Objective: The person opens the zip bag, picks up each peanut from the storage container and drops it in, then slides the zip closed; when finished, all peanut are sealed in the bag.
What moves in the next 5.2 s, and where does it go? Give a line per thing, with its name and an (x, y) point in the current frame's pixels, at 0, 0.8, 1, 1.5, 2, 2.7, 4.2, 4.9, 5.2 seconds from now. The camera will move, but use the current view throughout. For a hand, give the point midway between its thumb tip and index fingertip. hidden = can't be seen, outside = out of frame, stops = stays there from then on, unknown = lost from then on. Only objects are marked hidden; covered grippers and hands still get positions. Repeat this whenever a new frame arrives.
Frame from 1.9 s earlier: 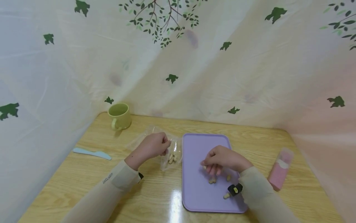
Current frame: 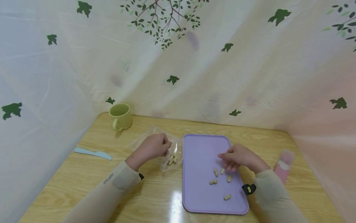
peanut in shell: (222, 171) (222, 171) (223, 171) (223, 170) (206, 152) (180, 151) hidden hidden hidden
right hand: (221, 161) (222, 171) (222, 171) (222, 168) (206, 150) (181, 152) (215, 155) (217, 174) (216, 174)

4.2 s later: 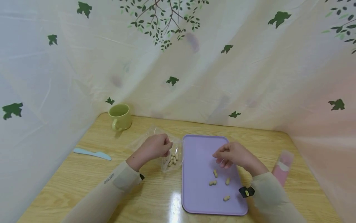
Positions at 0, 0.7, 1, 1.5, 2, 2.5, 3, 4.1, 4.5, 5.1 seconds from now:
peanut in shell: (215, 173) (215, 173) (214, 174) (214, 171) (200, 158) (183, 155) (180, 154) hidden hidden hidden
right hand: (214, 156) (216, 175) (215, 176) (215, 172) (201, 160) (183, 157) (181, 155) (212, 171) (215, 179) (213, 186)

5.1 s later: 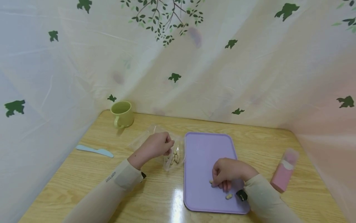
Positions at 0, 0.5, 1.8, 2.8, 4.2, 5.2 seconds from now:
peanut in shell: (213, 181) (204, 164) (182, 150) hidden hidden hidden
peanut in shell: (230, 181) (230, 181) (230, 181) (230, 181) (214, 165) (181, 146)
right hand: (215, 184) (206, 166) (184, 151) (226, 166) (213, 162) (183, 148)

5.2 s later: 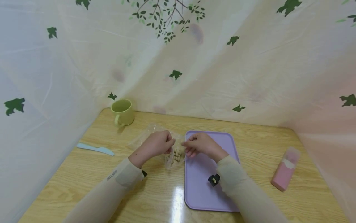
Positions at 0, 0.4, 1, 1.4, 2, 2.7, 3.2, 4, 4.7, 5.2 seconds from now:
peanut in shell: (230, 194) (230, 194) (230, 194) (230, 194) (228, 196) (223, 188) (202, 166) (186, 146) hidden hidden
left hand: (173, 143) (173, 143) (174, 142) (174, 143) (174, 143) (174, 144) (174, 143) (174, 143) (175, 142) (175, 132)
right hand: (184, 147) (190, 145) (213, 157) (227, 175) (230, 194) (226, 185) (205, 164) (186, 143) (183, 172) (180, 166)

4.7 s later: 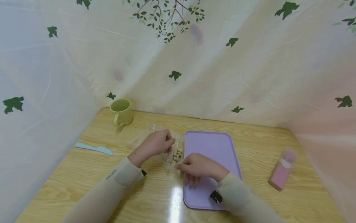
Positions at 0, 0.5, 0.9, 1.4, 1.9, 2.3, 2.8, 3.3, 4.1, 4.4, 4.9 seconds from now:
clear plastic zip bag: (167, 148) (169, 145) (165, 145) (164, 146) (166, 147) (166, 149) (166, 151) (167, 153) (167, 161) stops
left hand: (173, 142) (174, 132) (173, 130) (157, 123) (155, 119) (145, 118) (147, 124) (154, 129) (169, 149) (172, 150) (170, 151)
right hand: (181, 172) (178, 166) (184, 155) (189, 147) (190, 143) (196, 143) (200, 145) (201, 142) (180, 152) stops

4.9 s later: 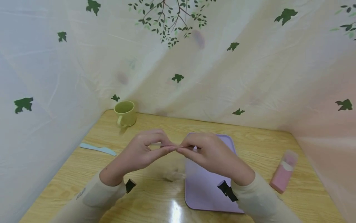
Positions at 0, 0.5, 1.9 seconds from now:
clear plastic zip bag: (170, 162) (168, 160) (159, 164)
left hand: (173, 151) (155, 144) (151, 133)
right hand: (180, 153) (197, 148) (177, 139)

